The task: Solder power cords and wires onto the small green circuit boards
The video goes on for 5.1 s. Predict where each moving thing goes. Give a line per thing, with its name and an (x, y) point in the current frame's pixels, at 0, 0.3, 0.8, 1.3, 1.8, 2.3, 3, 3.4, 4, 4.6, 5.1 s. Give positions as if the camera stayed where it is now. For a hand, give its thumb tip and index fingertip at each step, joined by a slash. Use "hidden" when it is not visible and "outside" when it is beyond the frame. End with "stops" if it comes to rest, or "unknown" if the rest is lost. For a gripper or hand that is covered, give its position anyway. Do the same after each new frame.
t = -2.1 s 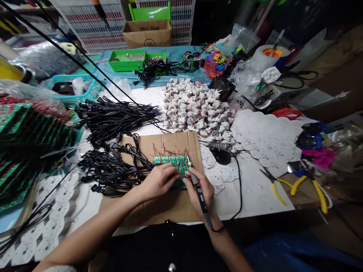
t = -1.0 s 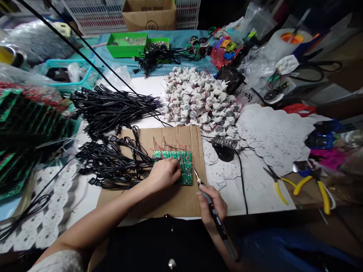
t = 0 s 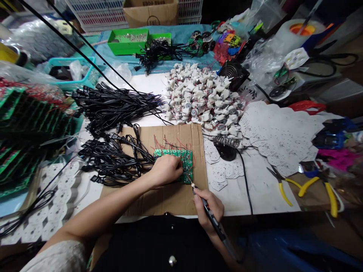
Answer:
soldering iron: (209, 211) (211, 210) (209, 209) (214, 210) (215, 209) (214, 208) (214, 206) (214, 206) (214, 206) (212, 203) (213, 202)
left hand: (178, 168)/(179, 170) (178, 168)/(179, 170) (179, 167)/(179, 170) (179, 167)/(179, 170) (179, 167)/(179, 170) (179, 153)/(186, 156) (181, 151)/(185, 153) (184, 154)/(180, 153) (176, 156)/(181, 159) (140, 103)/(144, 109) (158, 109)/(156, 110)
right hand: (198, 196)/(194, 191) (202, 196)/(197, 190) (197, 194)/(194, 188) (203, 194)/(199, 188) (204, 194)/(201, 188) stops

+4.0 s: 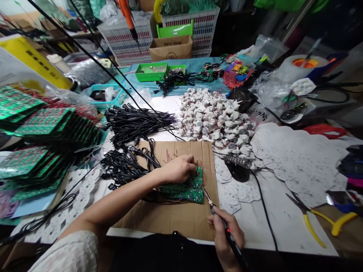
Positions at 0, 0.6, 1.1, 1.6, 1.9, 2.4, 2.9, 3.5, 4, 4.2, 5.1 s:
soldering iron: (227, 231) (225, 228) (225, 227) (226, 228) (227, 230) (228, 230) (229, 231) (209, 196) stops
left hand: (187, 171)/(192, 175) (158, 121)/(161, 126) (172, 126)/(171, 127) (138, 132)/(145, 131) (188, 171)/(189, 172) (165, 155)/(168, 155) (163, 158)/(167, 160) (191, 178)/(188, 179) stops
right hand: (217, 216)/(213, 208) (216, 214)/(213, 207) (217, 214)/(213, 207) (216, 214)/(212, 207) (218, 216)/(214, 209) (218, 216)/(214, 208) (218, 214)/(215, 207) (201, 183)/(201, 174) (198, 181)/(199, 172) stops

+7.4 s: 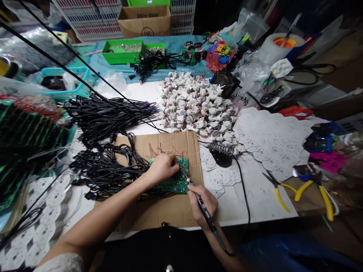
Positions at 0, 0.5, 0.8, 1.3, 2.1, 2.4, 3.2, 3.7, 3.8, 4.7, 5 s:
soldering iron: (201, 202) (199, 203) (227, 208) (278, 176) (253, 170) stops
green circuit board panel: (173, 177) (172, 176) (173, 177) (173, 177) (167, 170) (168, 151) (168, 152) (168, 152) (168, 152) (164, 155) (164, 157)
bunch of black power cords: (108, 169) (108, 169) (108, 169) (108, 169) (108, 169) (109, 167) (124, 171) (125, 169) (126, 170) (122, 172) (122, 173)
left hand: (175, 164)/(175, 167) (175, 164)/(175, 167) (175, 164)/(175, 166) (175, 164)/(176, 165) (151, 200)/(148, 201) (151, 199)/(155, 192) (173, 134)/(180, 135) (167, 136)/(178, 133) (167, 137)/(179, 135) (163, 144)/(169, 138) (163, 144)/(169, 139)
right hand: (192, 192)/(187, 188) (191, 192)/(187, 188) (218, 197)/(212, 191) (275, 161)/(260, 162) (182, 176)/(188, 182) (184, 156)/(189, 157) (181, 149)/(187, 150) (176, 154)/(182, 139) (175, 155)/(180, 142) (170, 160)/(174, 143) (172, 159)/(171, 145)

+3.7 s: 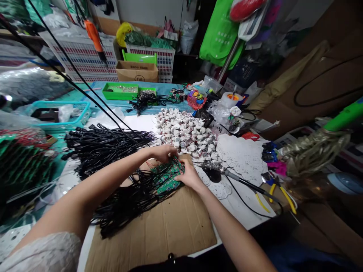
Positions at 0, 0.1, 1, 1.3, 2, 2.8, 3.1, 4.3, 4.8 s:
bunch of black power cords: (125, 200) (126, 201) (122, 205) (121, 206) (115, 205) (121, 205) (119, 209) (125, 204) (127, 205)
left hand: (166, 161)/(176, 157) (166, 161)/(177, 159) (163, 169)/(168, 163) (163, 169)/(168, 163) (155, 173)/(159, 168) (157, 175)/(158, 169) (155, 177)/(154, 174) (166, 175)/(163, 172) (167, 171)/(165, 169)
right hand: (176, 176)/(179, 162) (175, 178)/(177, 165) (171, 184)/(173, 167) (173, 182)/(171, 168) (167, 187)/(170, 169) (177, 190)/(172, 179) (162, 201)/(158, 197) (175, 196)/(167, 192) (172, 194)/(169, 195)

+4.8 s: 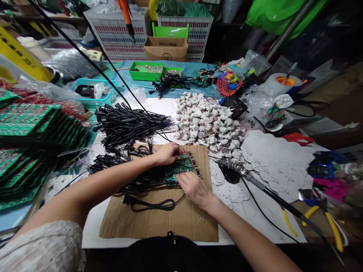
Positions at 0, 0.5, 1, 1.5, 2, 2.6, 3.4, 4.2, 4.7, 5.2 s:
bunch of black power cords: (139, 179) (137, 174) (138, 176) (140, 174) (138, 173) (136, 171) (128, 168) stops
stack of white octagonal plates: (230, 193) (230, 193) (230, 193) (230, 193) (230, 193) (230, 193) (230, 193) (230, 193) (226, 188) (222, 187)
left hand: (179, 158)/(178, 155) (180, 158)/(180, 155) (178, 158)/(183, 153) (181, 156)/(183, 150) (190, 158)/(190, 150) (188, 160)/(196, 153) (194, 155)/(196, 150) (166, 210)/(167, 204) (145, 194)/(147, 188) (140, 192)/(145, 188)
right hand: (180, 181)/(178, 181) (180, 176)/(180, 180) (169, 181)/(174, 175) (186, 183)/(182, 173) (197, 183)/(195, 175) (192, 179)/(187, 176) (194, 173)/(192, 173) (221, 193)/(241, 186) (217, 189)/(236, 184) (217, 189)/(227, 180)

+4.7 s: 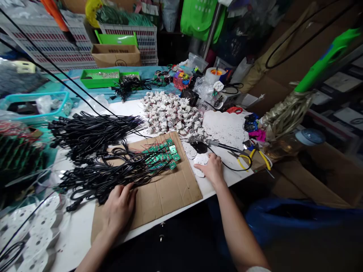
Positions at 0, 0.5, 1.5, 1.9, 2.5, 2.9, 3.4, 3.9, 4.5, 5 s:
soldering iron: (221, 145) (221, 145) (221, 145) (221, 145) (221, 145) (221, 145) (221, 146) (229, 162) (217, 165) (214, 168)
stack of white octagonal plates: (201, 161) (197, 160) (183, 178) (176, 179) (176, 179) (179, 176) stops
white octagonal plate: hidden hidden hidden (168, 180) (161, 184) (163, 188) stops
left hand: (133, 190)/(132, 185) (126, 189)/(131, 184) (167, 184)/(169, 180) (166, 187)/(167, 176) (165, 190)/(161, 190) (167, 192)/(161, 191) (169, 183)/(160, 188) (152, 184)/(153, 176) (151, 187)/(154, 178) (150, 181)/(150, 179)
right hand: (195, 164)/(206, 155) (194, 163)/(199, 154) (192, 168)/(189, 165) (175, 173)/(178, 165) (176, 170)/(178, 170) (176, 181)/(176, 182) (215, 147)/(218, 139) (221, 157)/(218, 154) (208, 159)/(205, 156) (205, 161)/(202, 159)

